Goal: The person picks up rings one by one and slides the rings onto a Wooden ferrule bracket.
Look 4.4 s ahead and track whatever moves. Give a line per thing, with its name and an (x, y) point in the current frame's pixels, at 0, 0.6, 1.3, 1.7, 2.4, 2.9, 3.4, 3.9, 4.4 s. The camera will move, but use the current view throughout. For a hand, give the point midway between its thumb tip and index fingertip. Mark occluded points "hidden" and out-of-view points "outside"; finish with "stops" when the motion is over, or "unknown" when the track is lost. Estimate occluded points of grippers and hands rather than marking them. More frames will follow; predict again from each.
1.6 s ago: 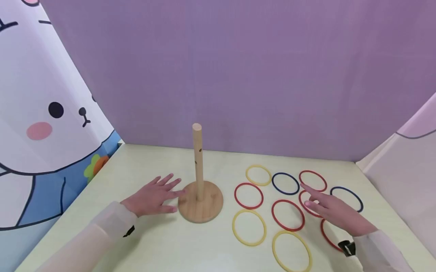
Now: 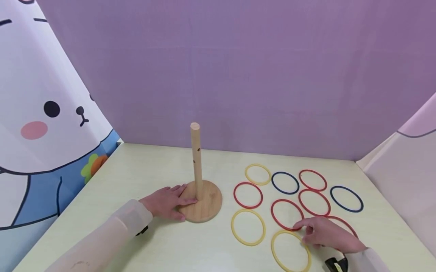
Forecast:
yellow plastic ring: (291, 252) (291, 252) (291, 254) (289, 256) (280, 247) (275, 238) (267, 215) (257, 200) (248, 170)
right hand: (297, 238) (294, 240) (294, 242) (294, 243) (285, 236) (282, 226) (274, 203) (266, 186) (262, 163)

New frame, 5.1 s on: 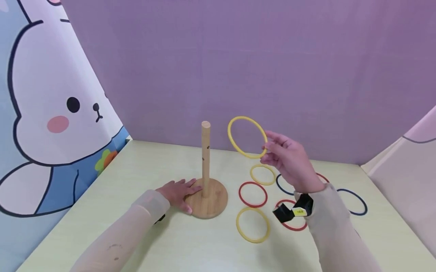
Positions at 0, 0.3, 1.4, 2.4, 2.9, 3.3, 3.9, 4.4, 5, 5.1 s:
yellow plastic ring: (247, 137) (239, 131) (217, 132) (215, 147) (213, 161) (211, 169) (207, 181) (206, 191) (208, 194) (210, 195)
right hand: (262, 138) (256, 131) (236, 128) (230, 146) (227, 158) (225, 166) (220, 177) (218, 186) (221, 191) (222, 191)

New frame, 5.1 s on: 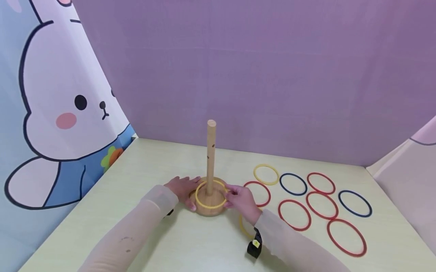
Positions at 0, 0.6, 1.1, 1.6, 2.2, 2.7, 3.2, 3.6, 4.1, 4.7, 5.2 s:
right hand: (224, 191) (227, 195) (228, 195) (228, 195) (224, 193) (223, 194) (232, 198) (245, 204) (256, 211) (260, 214) (259, 215)

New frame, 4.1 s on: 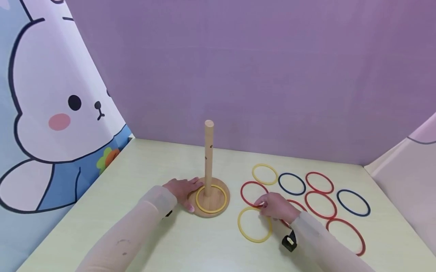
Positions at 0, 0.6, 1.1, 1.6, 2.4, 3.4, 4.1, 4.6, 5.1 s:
yellow plastic ring: (255, 224) (255, 224) (253, 225) (253, 225) (251, 216) (249, 200) (255, 178) (255, 164) (258, 142)
right hand: (255, 212) (259, 215) (258, 215) (257, 215) (257, 209) (259, 191) (267, 171) (268, 158) (275, 140)

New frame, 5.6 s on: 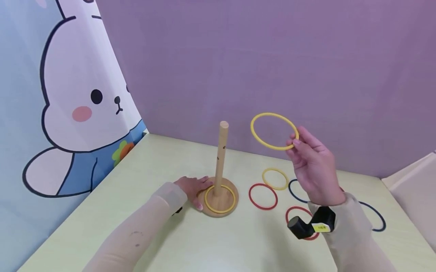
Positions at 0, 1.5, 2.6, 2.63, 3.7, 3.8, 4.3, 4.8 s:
yellow plastic ring: (275, 131) (247, 123) (234, 135) (234, 136) (230, 146) (228, 149) (228, 153) (229, 160)
right hand: (294, 132) (265, 123) (252, 134) (252, 134) (244, 147) (244, 149) (244, 152) (243, 159)

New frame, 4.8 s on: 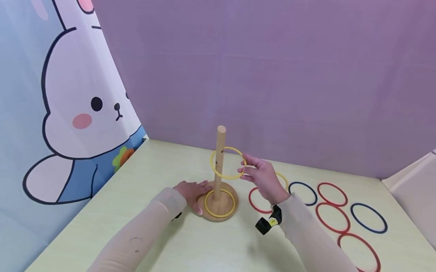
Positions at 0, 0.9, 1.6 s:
yellow plastic ring: (228, 162) (226, 178) (222, 188)
right hand: (242, 161) (238, 176) (234, 185)

